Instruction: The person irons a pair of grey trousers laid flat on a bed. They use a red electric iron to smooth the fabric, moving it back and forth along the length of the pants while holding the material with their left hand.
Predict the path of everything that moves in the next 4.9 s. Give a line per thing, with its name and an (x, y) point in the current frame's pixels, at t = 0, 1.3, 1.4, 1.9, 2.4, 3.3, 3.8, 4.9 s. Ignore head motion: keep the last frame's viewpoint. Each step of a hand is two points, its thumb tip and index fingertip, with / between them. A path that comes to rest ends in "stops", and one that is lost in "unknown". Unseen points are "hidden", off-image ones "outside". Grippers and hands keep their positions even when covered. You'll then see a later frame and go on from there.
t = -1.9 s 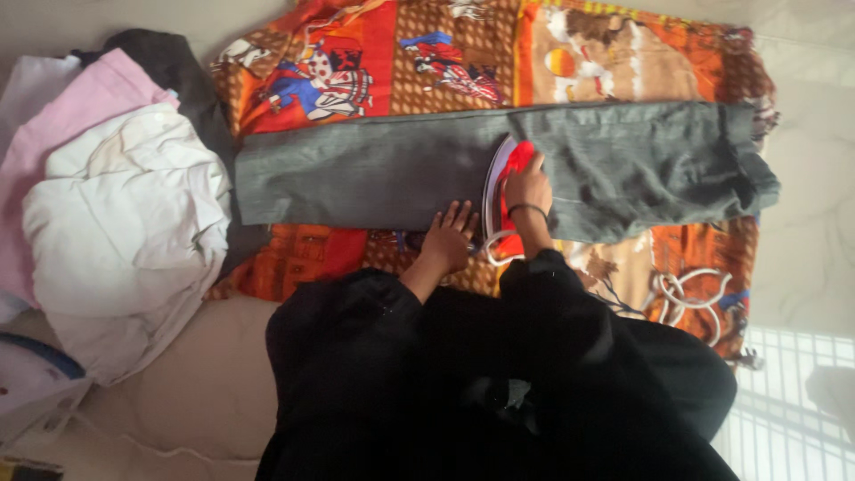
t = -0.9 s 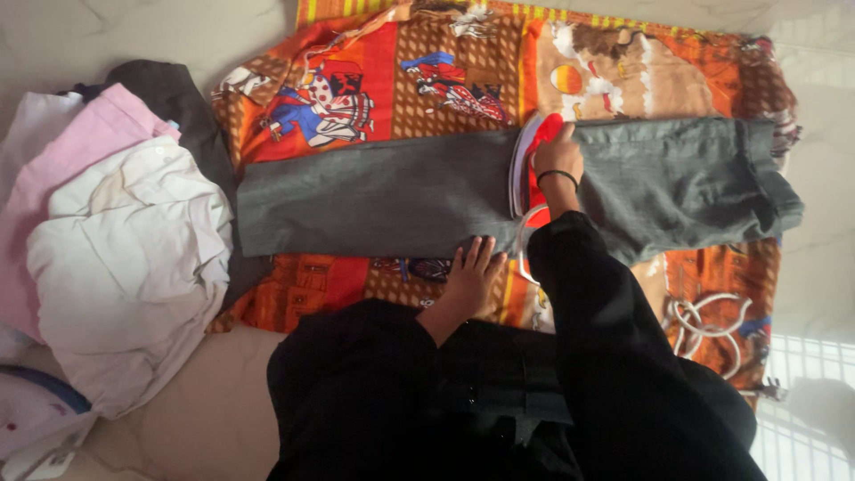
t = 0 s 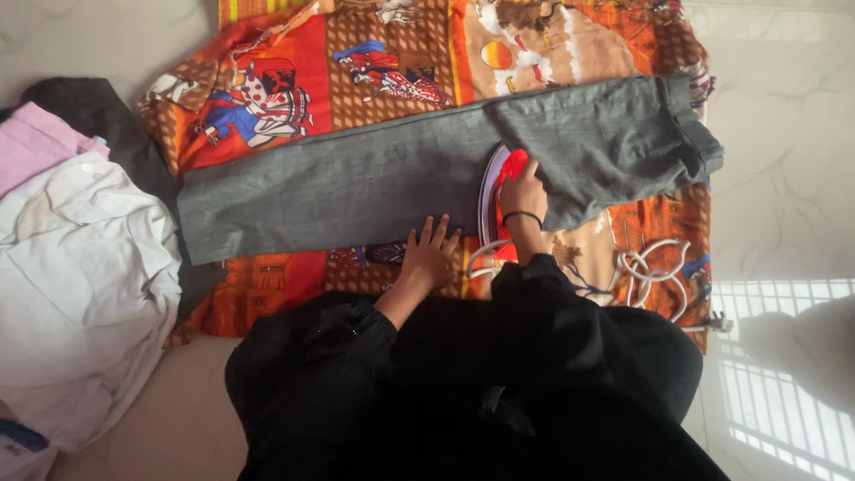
red electric iron: (505, 200) (469, 235) (456, 219) (430, 155) (434, 227) (377, 176) (425, 236) (612, 268)
left hand: (455, 274)/(456, 231) (446, 233)/(421, 210) (436, 223)/(398, 209) (418, 211)/(379, 223) (373, 217)/(327, 239) (374, 208)/(372, 206) (366, 207)/(366, 207) (294, 213)/(303, 203)
right hand: (511, 175)/(529, 167) (467, 206)/(479, 181) (460, 192)/(469, 167) (439, 138)/(448, 113) (445, 200)/(455, 174) (397, 156)/(404, 132) (435, 208)/(439, 181) (638, 173)/(634, 195)

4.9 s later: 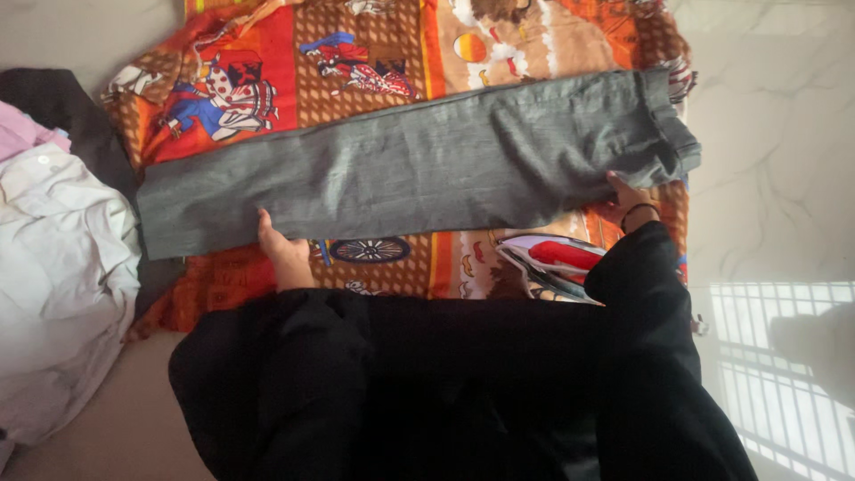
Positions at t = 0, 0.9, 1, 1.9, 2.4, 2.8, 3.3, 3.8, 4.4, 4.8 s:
red electric iron: (550, 263) (550, 263) (550, 263) (550, 263) (550, 263) (531, 261) (447, 237) (414, 197) (392, 205) (370, 165)
left hand: (259, 210)/(270, 200) (420, 242)/(424, 222) (622, 345)/(591, 316) (587, 417)/(589, 402) (488, 324)/(484, 319) (437, 256)/(431, 227) (281, 181)/(273, 176) (220, 202)/(212, 186) (219, 194)/(188, 170) (238, 179)/(220, 141)
right hand: (608, 165)/(606, 188) (687, 93)/(733, 74) (661, 51)/(704, 20) (601, 62)/(600, 66) (546, 203)/(564, 197) (541, 262)/(546, 242) (471, 230)/(480, 213) (437, 192)/(450, 182) (431, 208)/(454, 192) (402, 159)/(424, 147)

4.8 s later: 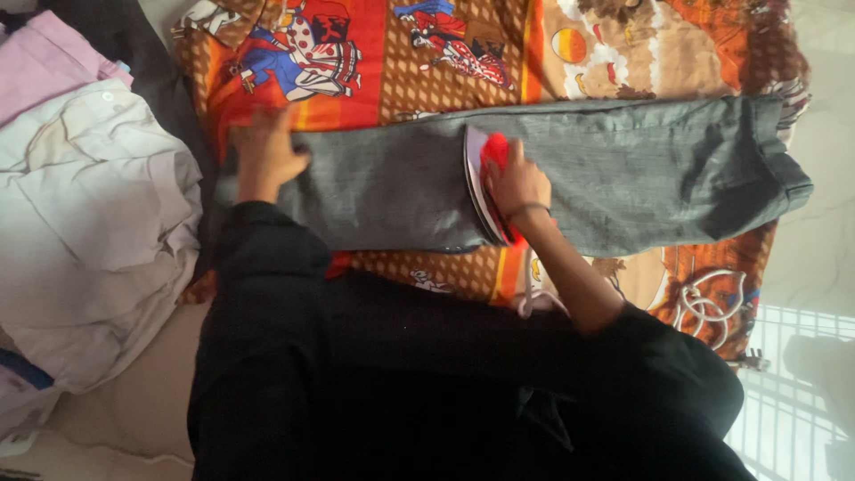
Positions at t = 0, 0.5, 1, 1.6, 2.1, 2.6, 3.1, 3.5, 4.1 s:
red electric iron: (493, 183) (485, 207) (458, 154) (437, 230) (418, 164) (435, 245) (423, 161) (444, 231) (455, 177)
left hand: (303, 150)/(291, 105) (389, 157)/(376, 134) (337, 169)/(327, 141) (249, 151)/(229, 139) (197, 89)/(150, 64) (421, 161)/(413, 154) (421, 169)/(428, 181) (424, 185)/(425, 192) (453, 193)/(458, 161)
right hand: (489, 161)/(513, 150) (481, 190)/(505, 182) (453, 122)/(483, 112) (439, 209)/(461, 194) (421, 137)/(442, 118) (441, 219)/(464, 205) (437, 133)/(457, 106) (447, 200)/(474, 184) (465, 155)/(481, 142)

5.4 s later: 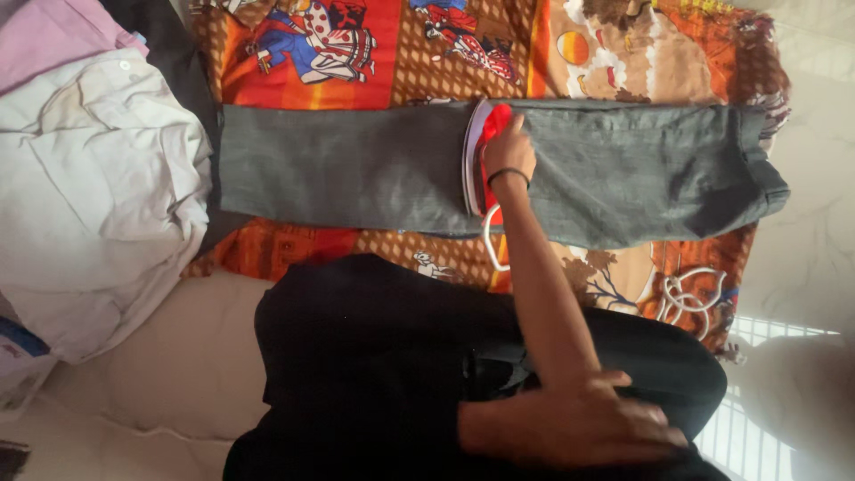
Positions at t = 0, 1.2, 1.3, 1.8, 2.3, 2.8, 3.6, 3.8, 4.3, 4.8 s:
red electric iron: (489, 158) (498, 166) (501, 157) (517, 208) (517, 200) (518, 173) (478, 187) (465, 160) (433, 181) (423, 174)
left hand: (566, 401)/(601, 389) (473, 233)/(466, 189) (470, 232)/(468, 188) (469, 233)/(468, 188) (465, 232)/(474, 198) (474, 234)/(468, 197) (236, 78)/(160, 61) (228, 88)/(168, 79) (224, 95)/(177, 86) (285, 97)/(246, 84)
right hand: (505, 131)/(515, 124) (508, 148)/(526, 135) (514, 134)/(528, 122) (521, 189)/(544, 176) (526, 179)/(544, 171) (527, 156)/(544, 142) (467, 173)/(489, 160) (458, 132)/(481, 128) (412, 179)/(430, 159) (432, 129)/(457, 145)

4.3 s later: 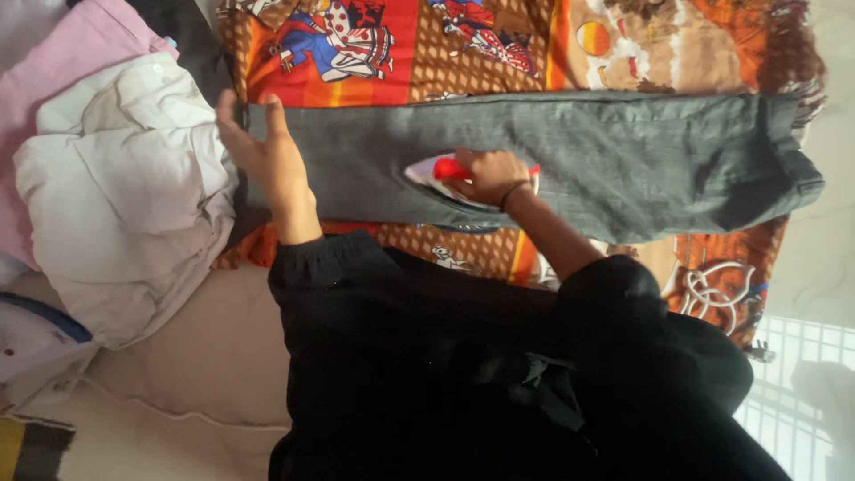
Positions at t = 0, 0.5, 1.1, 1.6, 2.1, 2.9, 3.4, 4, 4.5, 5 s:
red electric iron: (465, 180) (453, 174) (526, 128) (533, 178) (519, 191) (455, 176) (535, 161) (544, 209) (504, 169) (496, 153)
left hand: (270, 100)/(227, 94) (325, 100)/(289, 89) (462, 186)/(444, 160) (438, 213)/(438, 157) (380, 123)/(353, 85) (364, 134)/(333, 102) (376, 141)/(348, 113) (411, 171)/(391, 143) (571, 244)/(578, 237) (616, 375)/(626, 355)
right hand: (444, 178)/(461, 159) (462, 130)/(487, 145) (564, 93)/(566, 126) (530, 168)/(542, 151) (505, 191)/(521, 172) (443, 179)/(449, 157) (541, 140)/(557, 135) (550, 190)/(567, 187) (509, 159)/(525, 151) (501, 129)/(517, 118)

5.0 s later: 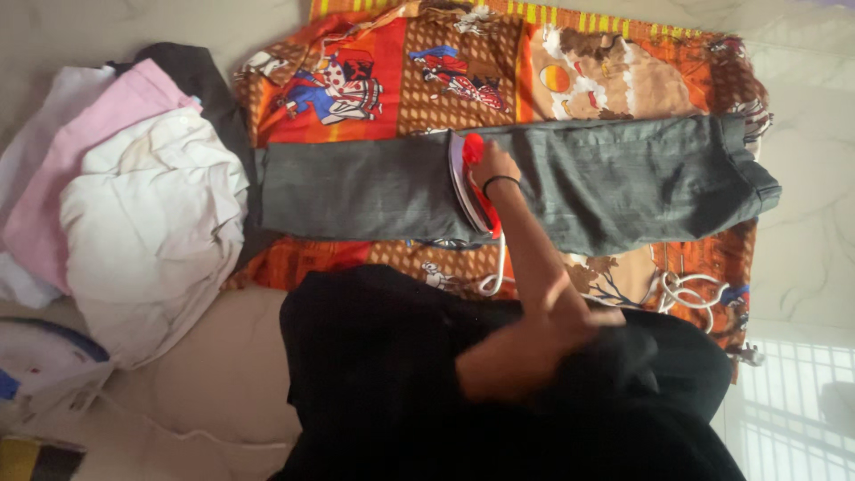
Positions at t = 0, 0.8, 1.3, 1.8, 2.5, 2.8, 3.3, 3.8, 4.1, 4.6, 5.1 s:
red electric iron: (473, 182) (508, 223) (495, 226) (481, 184) (460, 206) (455, 174) (441, 221) (422, 192) (415, 184) (398, 226) (392, 186)
left hand: (566, 349)/(575, 332) (584, 435)/(589, 414) (355, 141)/(344, 127) (349, 144)/(348, 142) (344, 146)/(346, 145) (346, 146)/(347, 145) (336, 151)/(339, 149) (301, 149)/(309, 145) (278, 145)/(288, 143) (276, 156)/(284, 151) (357, 151)/(360, 149)
right hand: (475, 161)/(488, 151) (505, 202)/(530, 194) (491, 205)/(511, 196) (477, 166)/(494, 157) (458, 188)/(475, 177) (453, 153)/(471, 141) (436, 206)/(454, 194) (416, 172)/(433, 161) (409, 167)/(426, 147) (388, 215)/(406, 202) (382, 162)/(400, 157)

